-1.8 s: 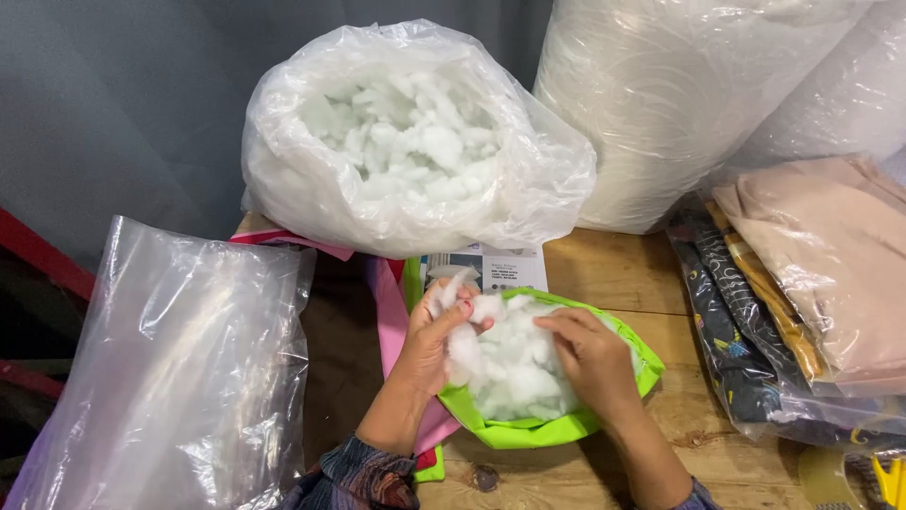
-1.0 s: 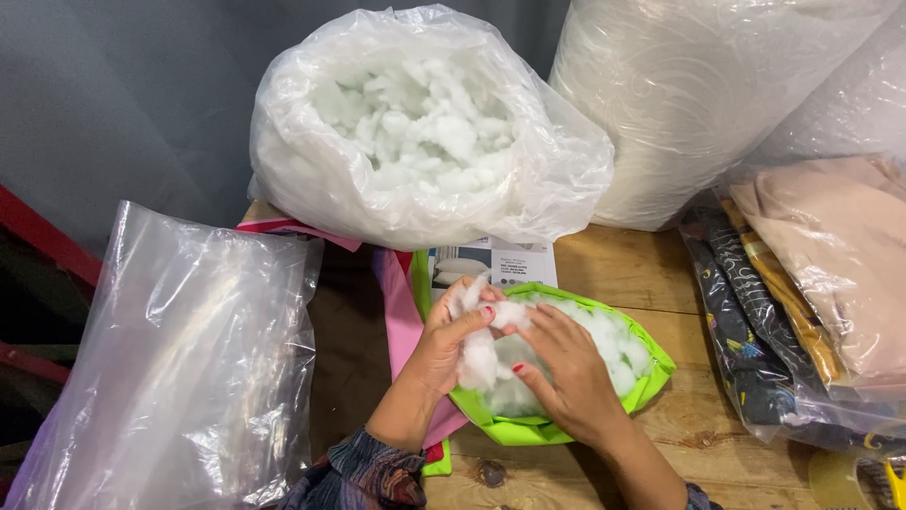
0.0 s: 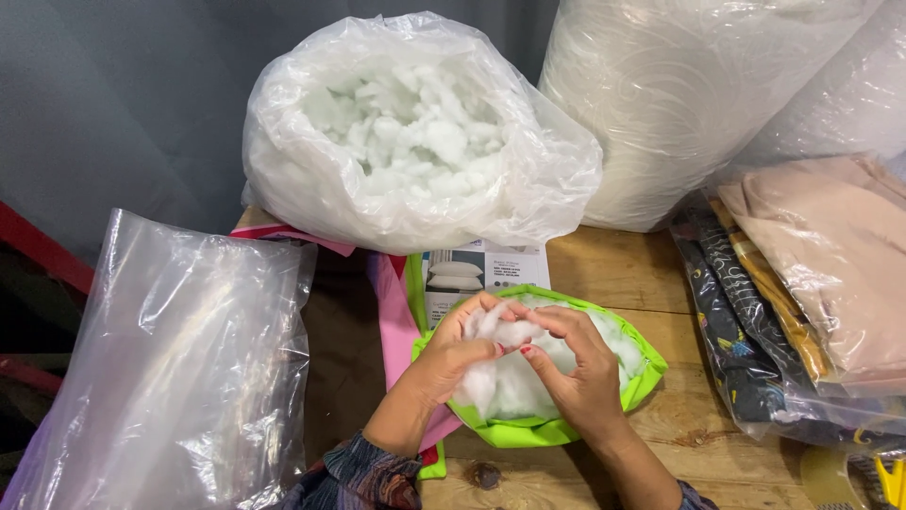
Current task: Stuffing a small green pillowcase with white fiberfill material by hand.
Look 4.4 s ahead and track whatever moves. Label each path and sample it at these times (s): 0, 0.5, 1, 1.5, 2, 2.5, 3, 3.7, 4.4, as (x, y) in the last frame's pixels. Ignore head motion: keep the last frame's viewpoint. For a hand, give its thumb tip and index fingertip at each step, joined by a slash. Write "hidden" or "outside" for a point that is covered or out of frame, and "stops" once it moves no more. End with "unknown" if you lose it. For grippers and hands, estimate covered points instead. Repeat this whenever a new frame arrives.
clump of white fiberfill: (491, 340) (496, 340) (460, 330) (460, 325) (508, 323) (528, 323) (487, 307) (526, 322) (515, 328)
left hand: (503, 350)/(513, 319) (513, 332)/(501, 324) (458, 280)/(465, 294) (439, 277)/(470, 289) (507, 342)/(502, 275) (527, 344)/(535, 307) (482, 303)/(476, 281) (514, 336)/(483, 258) (519, 398)/(517, 346)
right hand: (525, 347)/(529, 317) (573, 328)/(578, 328) (553, 360)/(546, 355) (548, 345)/(540, 338) (531, 347)/(533, 341) (558, 334)/(562, 328) (559, 333)/(555, 324) (552, 336)/(550, 310) (535, 358)/(531, 328)

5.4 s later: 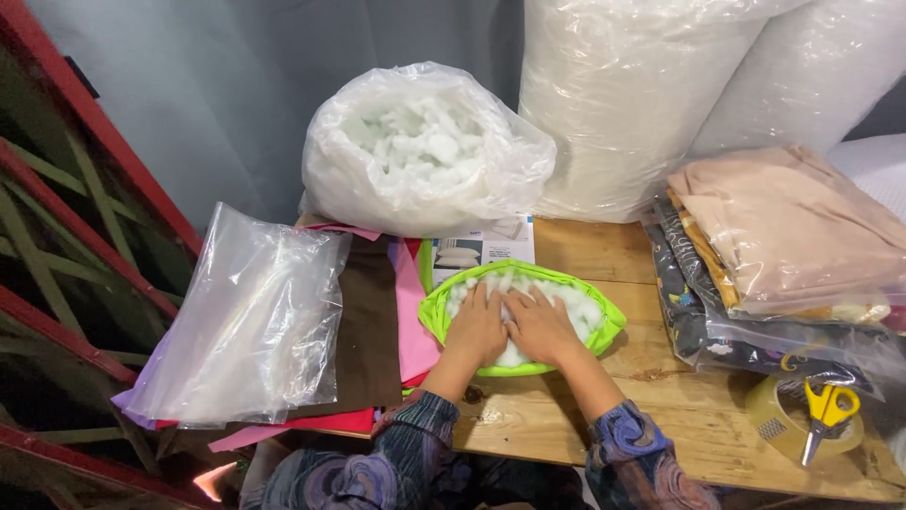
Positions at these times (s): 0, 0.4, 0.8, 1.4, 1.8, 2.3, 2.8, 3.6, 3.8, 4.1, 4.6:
left hand: (503, 323)/(495, 292) (516, 327)/(502, 287) (513, 325)/(504, 281) (507, 321)/(499, 284) (492, 314)/(496, 291) (515, 336)/(507, 284) (504, 358)/(507, 288) (511, 323)/(505, 279) (487, 296)/(497, 272) (476, 342)/(487, 284) (464, 318)/(487, 280)
right hand: (507, 323)/(501, 299) (503, 316)/(509, 293) (503, 309)/(508, 282) (506, 310)/(500, 282) (505, 305)/(505, 282) (510, 342)/(505, 307) (514, 346)/(507, 319) (514, 321)/(511, 284) (512, 308)/(509, 275) (493, 339)/(491, 293) (503, 327)/(500, 284)

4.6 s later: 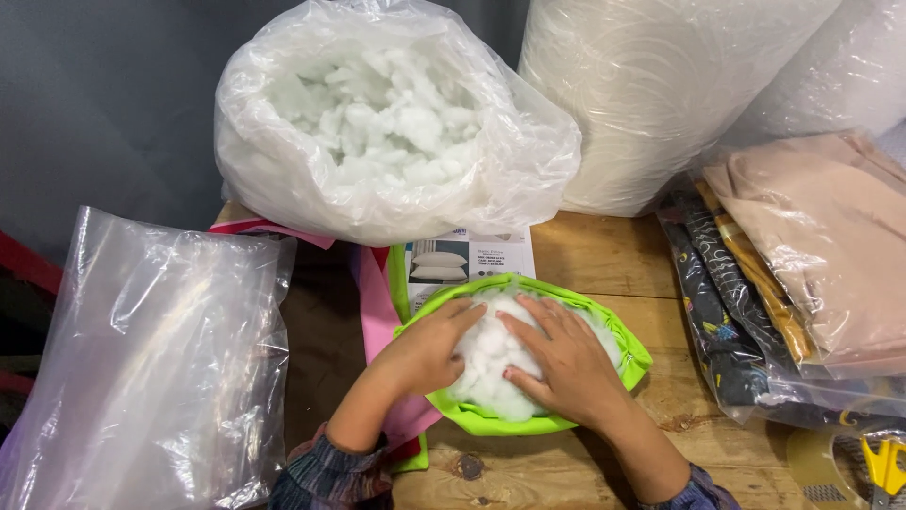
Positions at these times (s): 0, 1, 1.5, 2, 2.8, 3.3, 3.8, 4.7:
clump of white fiberfill: hidden hidden hidden (403, 121) (436, 119) (496, 270) (480, 302) (454, 303)
left hand: (455, 360)/(483, 306) (524, 366)/(510, 307) (436, 200)/(427, 146) (385, 133)/(392, 119) (413, 89)/(409, 65) (479, 248)/(469, 270) (473, 297)/(450, 301) (441, 284)/(414, 284)
right hand: (506, 373)/(502, 317) (518, 353)/(517, 306) (468, 230)/(461, 182) (407, 140)/(410, 109) (437, 90)/(427, 67) (489, 301)/(485, 315) (497, 348)/(495, 340) (494, 334)/(498, 324)

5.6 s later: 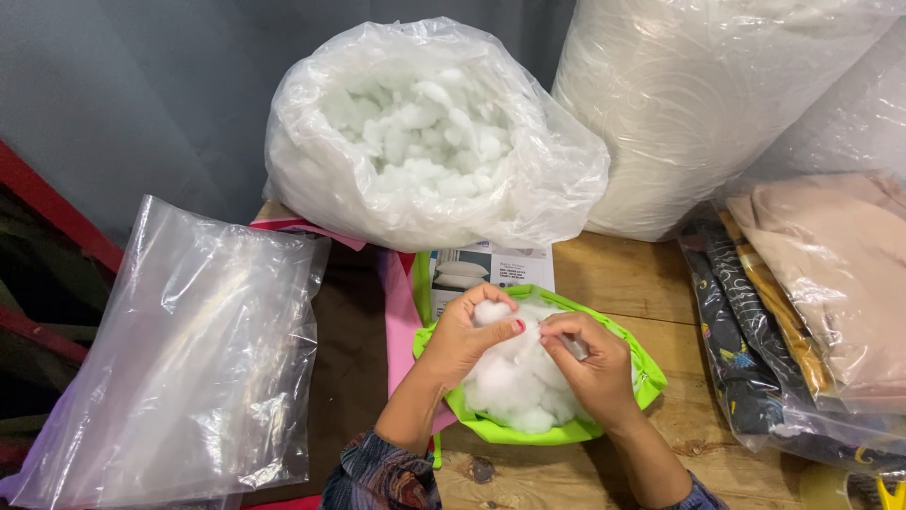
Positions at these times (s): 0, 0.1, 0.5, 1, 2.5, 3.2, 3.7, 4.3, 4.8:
clump of white fiberfill: (505, 340) (502, 337) (461, 320) (469, 326) (476, 323) (515, 346) (518, 340) (486, 335) (512, 334)
left hand: (523, 325)/(511, 312) (512, 314)/(499, 306) (457, 277)/(447, 276) (469, 281)/(454, 283) (466, 310)/(465, 293) (496, 350)/(512, 317) (499, 347)/(512, 315) (474, 325)/(497, 298) (513, 316)/(514, 299)
right hand: (544, 337)/(544, 335) (554, 331)/(556, 329) (571, 319)/(569, 307) (545, 339)/(537, 313) (544, 341)/(530, 330) (524, 349)/(520, 309) (535, 340)/(532, 303) (500, 380)/(500, 335) (557, 339)/(560, 308)

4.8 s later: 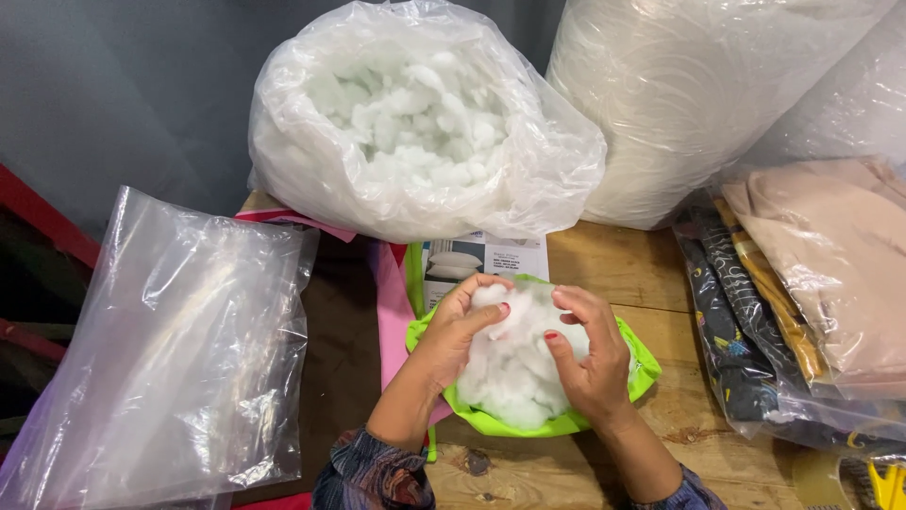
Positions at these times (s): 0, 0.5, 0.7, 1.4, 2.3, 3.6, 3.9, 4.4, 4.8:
clump of white fiberfill: (507, 326) (520, 330) (516, 326) (492, 317) (517, 323) (487, 307) (500, 317) (516, 327) (519, 327)
left hand: (508, 308)/(509, 290) (507, 322)/(508, 298) (495, 314)/(491, 295) (473, 296)/(467, 278) (518, 335)/(521, 304) (473, 284)/(478, 283) (484, 302)/(501, 293) (517, 340)/(537, 299) (515, 337)/(527, 282)
right hand: (553, 331)/(556, 299) (569, 314)/(564, 310) (598, 306)/(589, 312) (542, 335)/(533, 315) (531, 335)/(538, 308) (571, 366)/(565, 360) (553, 351)/(548, 335) (532, 340)/(529, 316) (575, 322)/(572, 314)

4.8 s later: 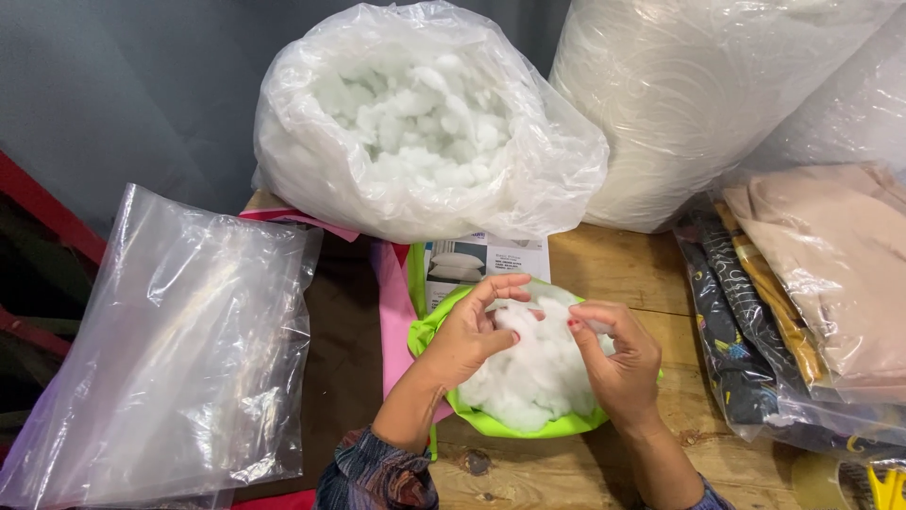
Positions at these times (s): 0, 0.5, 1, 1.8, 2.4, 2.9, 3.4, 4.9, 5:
clump of white fiberfill: (521, 326) (494, 304) (526, 320) (523, 325) hidden hidden hidden hidden hidden
left hand: (517, 336)/(530, 282) (482, 283)/(473, 284) (529, 319)/(512, 320) (523, 358)/(517, 329) (512, 317)/(505, 302) (446, 296)/(444, 311) (520, 318)/(529, 304) (575, 377)/(581, 347) (569, 362)/(577, 337)
right hand: (577, 322)/(574, 314) (499, 371)/(502, 374) (540, 342)/(555, 309) (545, 328)/(536, 324) (553, 318)/(548, 299) (467, 369)/(464, 340) (551, 310)/(544, 291) (589, 351)/(582, 346) (602, 332)/(598, 324)

